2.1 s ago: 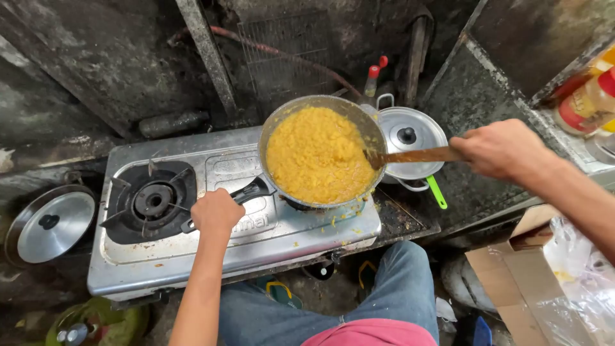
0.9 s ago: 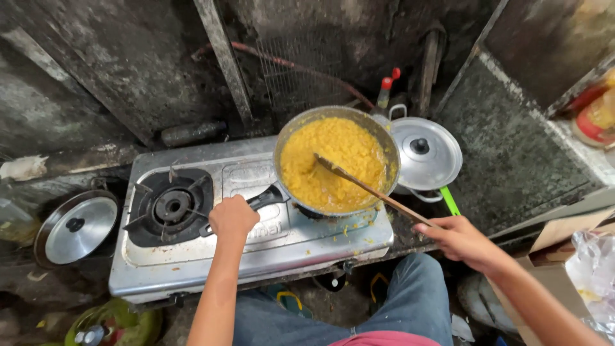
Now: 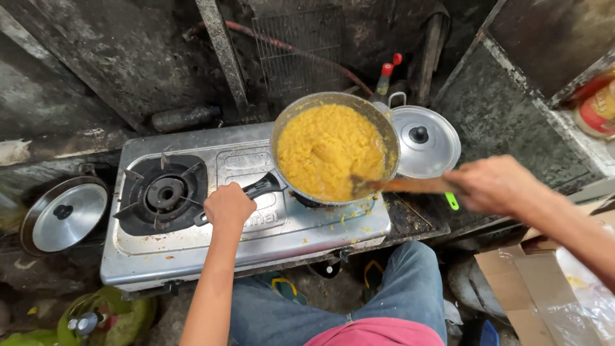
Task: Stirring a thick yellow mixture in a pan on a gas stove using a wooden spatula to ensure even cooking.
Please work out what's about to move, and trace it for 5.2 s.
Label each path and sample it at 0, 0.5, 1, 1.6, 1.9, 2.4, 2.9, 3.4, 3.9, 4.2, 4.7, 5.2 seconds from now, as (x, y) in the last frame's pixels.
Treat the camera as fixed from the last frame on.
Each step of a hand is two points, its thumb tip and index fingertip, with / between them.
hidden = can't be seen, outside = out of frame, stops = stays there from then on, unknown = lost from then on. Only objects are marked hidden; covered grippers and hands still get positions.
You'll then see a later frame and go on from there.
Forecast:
wooden spatula: (406, 185) (364, 201) (349, 189) (399, 193) (385, 199) (342, 198) (352, 180) (385, 208) (327, 188) (352, 172) (383, 175) (409, 158)
left hand: (242, 206)/(239, 208) (249, 204)/(238, 206) (245, 205)/(236, 209) (245, 205)/(238, 206) (244, 205)/(238, 206) (246, 206)/(236, 208) (249, 203)/(236, 207) (249, 204)/(239, 207) (252, 203)/(236, 205) (252, 202)/(236, 206) (255, 201)/(238, 206) (250, 204)/(236, 208)
right hand: (458, 186)/(456, 187) (402, 232)/(396, 212) (380, 241)/(372, 238) (462, 230)/(458, 213) (436, 218)/(426, 202) (374, 235)/(366, 231) (381, 235)/(368, 234) (439, 234)/(431, 225) (354, 227)/(355, 222) (360, 223)/(362, 226) (426, 217)/(423, 227) (453, 179)/(483, 170)

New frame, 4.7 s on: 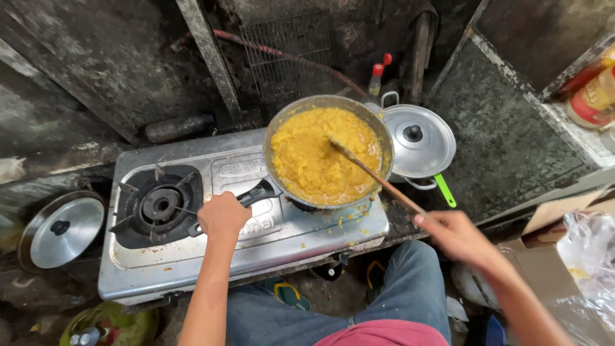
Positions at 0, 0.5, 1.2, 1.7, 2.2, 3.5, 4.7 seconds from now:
wooden spatula: (377, 178) (401, 160) (426, 142) (412, 165) (370, 177) (346, 170) (394, 145)
right hand: (420, 218)/(418, 228) (446, 179)/(475, 169) (468, 153)/(503, 146) (445, 181)/(449, 169) (399, 199)/(400, 187) (372, 211)/(379, 203) (474, 154)/(467, 153)

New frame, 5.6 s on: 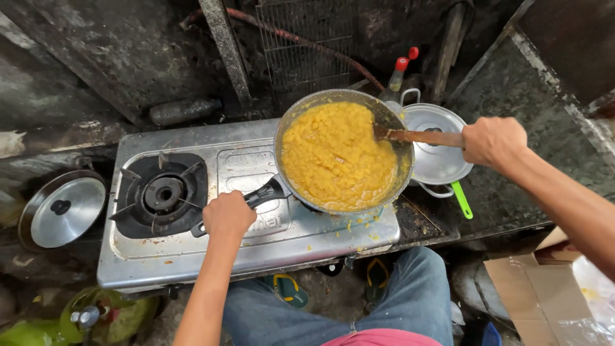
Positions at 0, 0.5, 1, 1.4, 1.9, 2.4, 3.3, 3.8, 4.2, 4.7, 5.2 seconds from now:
wooden spatula: (417, 136) (392, 153) (384, 163) (389, 168) (420, 138) (407, 185) (371, 183) (379, 166) (387, 168) (437, 175) (406, 159)
right hand: (476, 144)/(477, 148) (434, 162)/(442, 155) (428, 178)/(436, 167) (463, 169)/(464, 176) (493, 137)/(496, 144) (457, 193)/(462, 191) (410, 215)/(415, 217) (412, 205)/(424, 224) (431, 199)/(433, 212) (512, 188)/(532, 187) (448, 175)/(453, 173)

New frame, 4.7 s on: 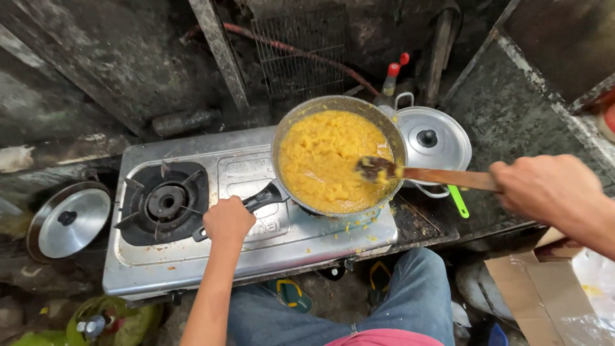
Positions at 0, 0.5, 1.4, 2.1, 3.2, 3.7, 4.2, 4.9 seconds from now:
wooden spatula: (428, 175) (400, 161) (402, 182) (387, 175) (420, 146) (401, 194) (360, 194) (371, 183)
right hand: (499, 184)/(518, 183) (441, 175)/(446, 173) (438, 210)/(448, 208) (421, 220)/(429, 203) (485, 136)/(496, 140) (443, 211)/(452, 198) (386, 228)/(395, 233) (415, 234)/(418, 198)

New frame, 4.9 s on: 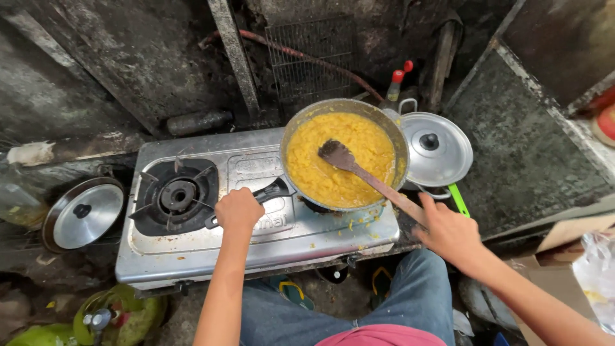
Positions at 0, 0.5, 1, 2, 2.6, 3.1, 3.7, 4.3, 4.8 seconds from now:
wooden spatula: (375, 183) (416, 176) (420, 182) (341, 181) (368, 194) (405, 213) (361, 185) (411, 203) (368, 168)
right hand: (416, 232)/(420, 198) (471, 204)/(454, 183) (492, 191)/(488, 187) (367, 224)/(365, 226) (395, 243)/(391, 228) (458, 248)/(467, 221) (373, 207)/(386, 197) (447, 225)/(463, 219) (384, 190)/(395, 172)

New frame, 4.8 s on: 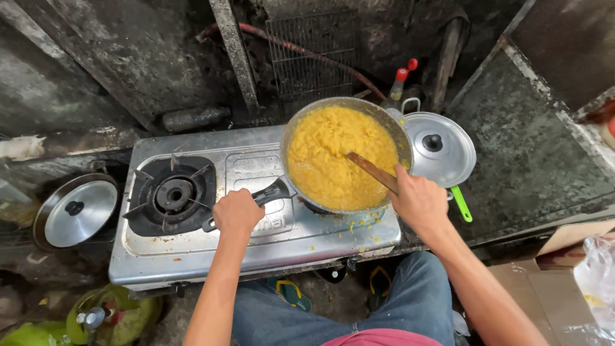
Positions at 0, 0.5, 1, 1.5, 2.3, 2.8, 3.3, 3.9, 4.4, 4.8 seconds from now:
wooden spatula: (373, 170) (421, 193) (395, 195) (405, 183) (411, 180) (369, 210) (393, 189) (359, 196) (409, 220) (432, 200)
right hand: (389, 193)/(401, 175) (472, 216)/(476, 218) (405, 219)/(415, 198) (424, 206)/(429, 194) (431, 206)/(439, 187) (385, 240)/(381, 214) (410, 212)/(417, 188) (370, 224)/(374, 191) (429, 250)/(436, 212) (466, 239)/(475, 201)

